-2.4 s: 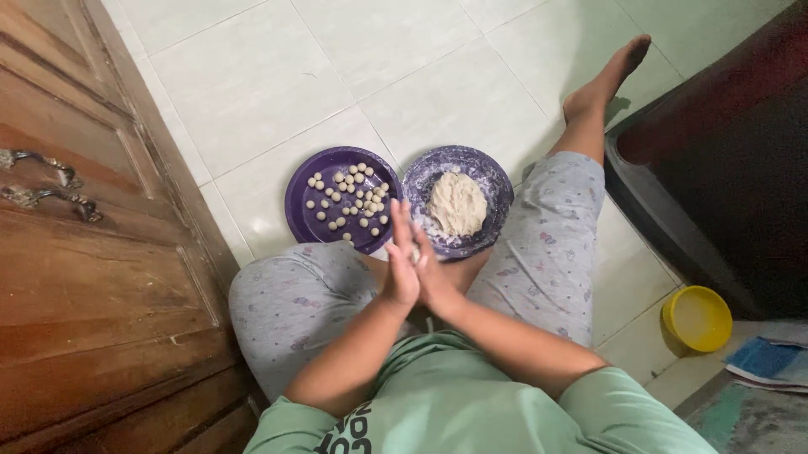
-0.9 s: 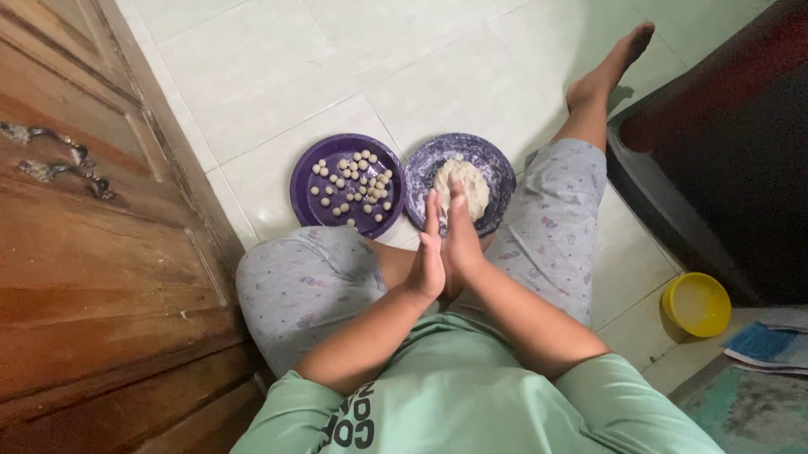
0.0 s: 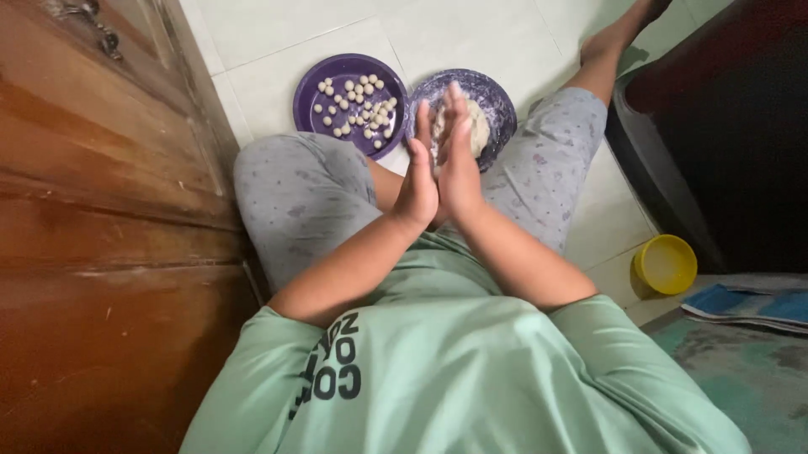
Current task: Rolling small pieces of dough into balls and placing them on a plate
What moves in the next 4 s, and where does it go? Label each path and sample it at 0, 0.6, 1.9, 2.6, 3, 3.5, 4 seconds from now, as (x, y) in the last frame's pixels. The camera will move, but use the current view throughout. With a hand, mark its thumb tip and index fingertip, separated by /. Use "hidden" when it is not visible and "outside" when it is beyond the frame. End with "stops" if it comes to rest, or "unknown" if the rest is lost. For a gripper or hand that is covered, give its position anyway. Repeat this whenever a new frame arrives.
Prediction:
right hand: (464, 125)/(456, 90) (456, 145)/(444, 111) (473, 153)/(463, 113) (435, 165)/(428, 138) (451, 153)/(446, 120) (440, 163)/(426, 138) (444, 164)/(427, 128)

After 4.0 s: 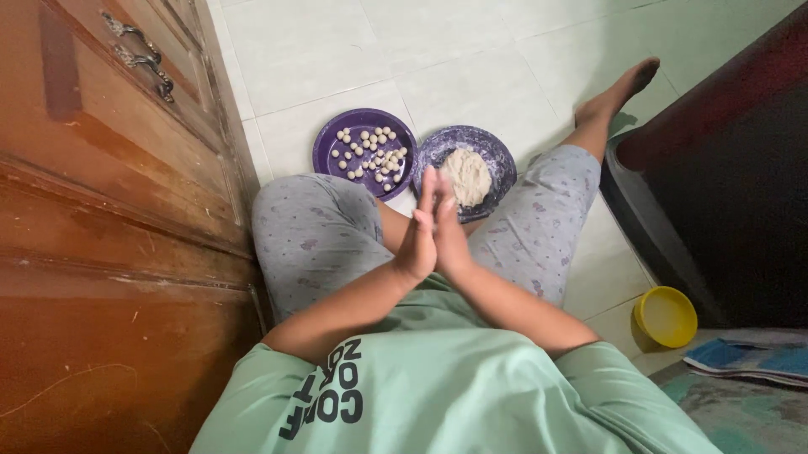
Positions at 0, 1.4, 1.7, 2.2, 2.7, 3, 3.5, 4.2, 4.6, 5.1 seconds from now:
left hand: (412, 211)/(426, 170) (427, 220)/(436, 185) (409, 205)/(416, 167) (411, 207)/(417, 167) (407, 205)/(414, 168) (419, 223)/(434, 179) (417, 220)/(433, 182) (397, 203)/(413, 169) (393, 199)/(414, 172) (400, 199)/(423, 175)
right hand: (448, 203)/(433, 172) (480, 188)/(473, 156) (463, 220)/(444, 181) (457, 225)/(445, 180) (452, 219)/(436, 187) (470, 204)/(462, 170) (470, 199)/(462, 164) (447, 223)/(436, 188) (447, 228)/(438, 180) (454, 199)/(449, 178)

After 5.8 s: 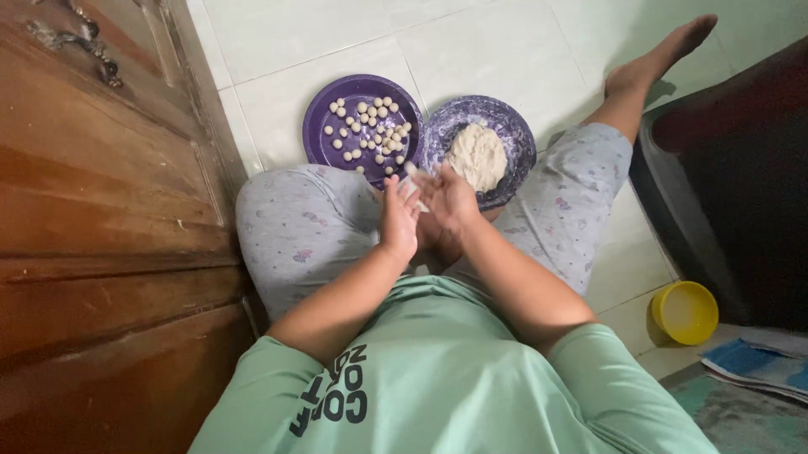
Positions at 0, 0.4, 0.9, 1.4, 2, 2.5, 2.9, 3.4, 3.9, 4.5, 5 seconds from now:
small piece of dough: hidden hidden hidden hidden hidden hidden hidden (489, 160) (469, 171) (423, 194) (425, 199)
left hand: (383, 179)/(394, 176) (428, 191)/(427, 187) (467, 168)/(457, 156) (466, 173)/(471, 147) (463, 178)/(468, 148) (461, 177)/(468, 148) (465, 173)/(469, 144) (455, 174)/(450, 149) (431, 165)/(434, 150) (401, 151)/(444, 139) (410, 151)/(442, 138)
right hand: (445, 161)/(428, 167) (484, 144)/(478, 145) (482, 165)/(495, 154) (469, 170)/(482, 149) (473, 171)/(482, 153) (480, 165)/(483, 160) (486, 163)/(485, 161) (490, 161)/(490, 155) (475, 158)/(475, 157) (420, 209)/(427, 194) (448, 202)/(456, 170)

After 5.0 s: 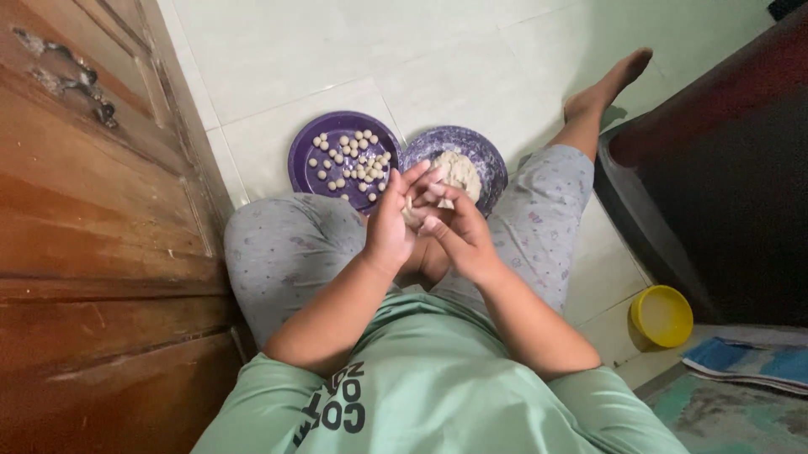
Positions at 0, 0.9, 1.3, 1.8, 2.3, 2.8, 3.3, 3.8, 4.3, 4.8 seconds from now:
left hand: (395, 172)/(423, 161) (430, 205)/(430, 176) (411, 205)/(419, 163) (420, 213)/(429, 169) (412, 223)/(428, 173) (413, 241)/(427, 180) (425, 254)/(437, 187) (421, 247)/(432, 183) (406, 231)/(417, 170) (405, 233)/(418, 172)
right hand: (433, 217)/(438, 187) (450, 202)/(461, 172) (437, 215)/(448, 182) (443, 220)/(452, 185) (442, 222)/(450, 184) (446, 218)/(454, 178) (471, 211)/(462, 169) (470, 212)/(460, 172) (452, 223)/(438, 189) (445, 227)/(436, 197)

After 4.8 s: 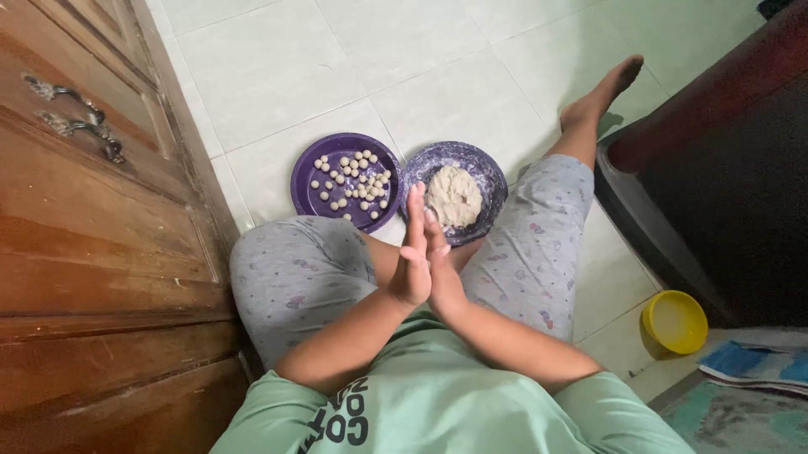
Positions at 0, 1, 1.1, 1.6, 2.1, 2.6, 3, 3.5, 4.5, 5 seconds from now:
left hand: (403, 253)/(414, 191) (411, 262)/(430, 201) (400, 254)/(416, 192) (400, 263)/(422, 200) (411, 259)/(430, 204) (414, 255)/(427, 204) (394, 240)/(403, 191) (393, 247)/(407, 193) (420, 259)/(435, 210) (418, 252)/(427, 207)
right hand: (444, 243)/(434, 214) (461, 228)/(452, 195) (452, 241)/(440, 207) (454, 235)/(441, 199) (440, 261)/(426, 214) (474, 231)/(460, 182) (450, 245)/(444, 202) (443, 235)/(438, 195) (467, 222)/(460, 185) (464, 218)/(452, 184)

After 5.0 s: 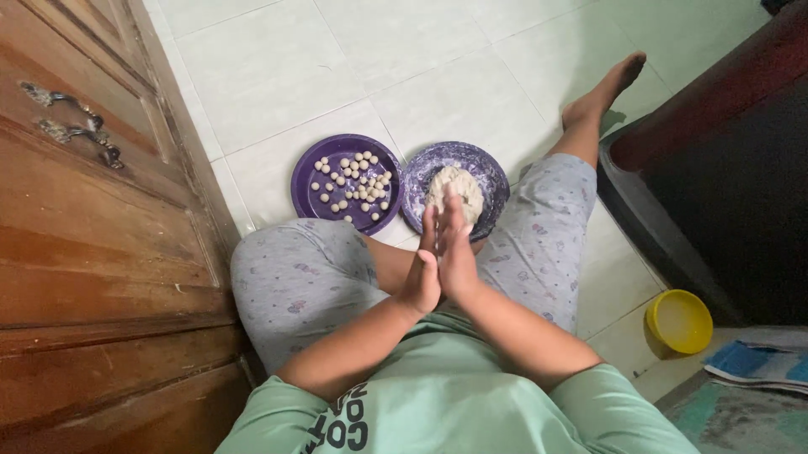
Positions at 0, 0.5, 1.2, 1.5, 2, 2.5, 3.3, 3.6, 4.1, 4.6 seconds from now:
left hand: (420, 255)/(429, 209) (413, 248)/(419, 202) (419, 268)/(432, 214) (395, 250)/(406, 198) (396, 251)/(407, 201) (404, 258)/(413, 203) (421, 254)/(425, 207) (405, 261)/(417, 203) (421, 291)/(432, 224) (420, 298)/(432, 221)
right hand: (466, 220)/(454, 185) (450, 230)/(453, 195) (458, 237)/(445, 201) (446, 253)/(440, 216) (438, 252)/(429, 224) (435, 244)/(427, 212) (467, 231)/(455, 191) (456, 232)/(443, 196) (467, 241)/(453, 206) (469, 245)/(453, 206)

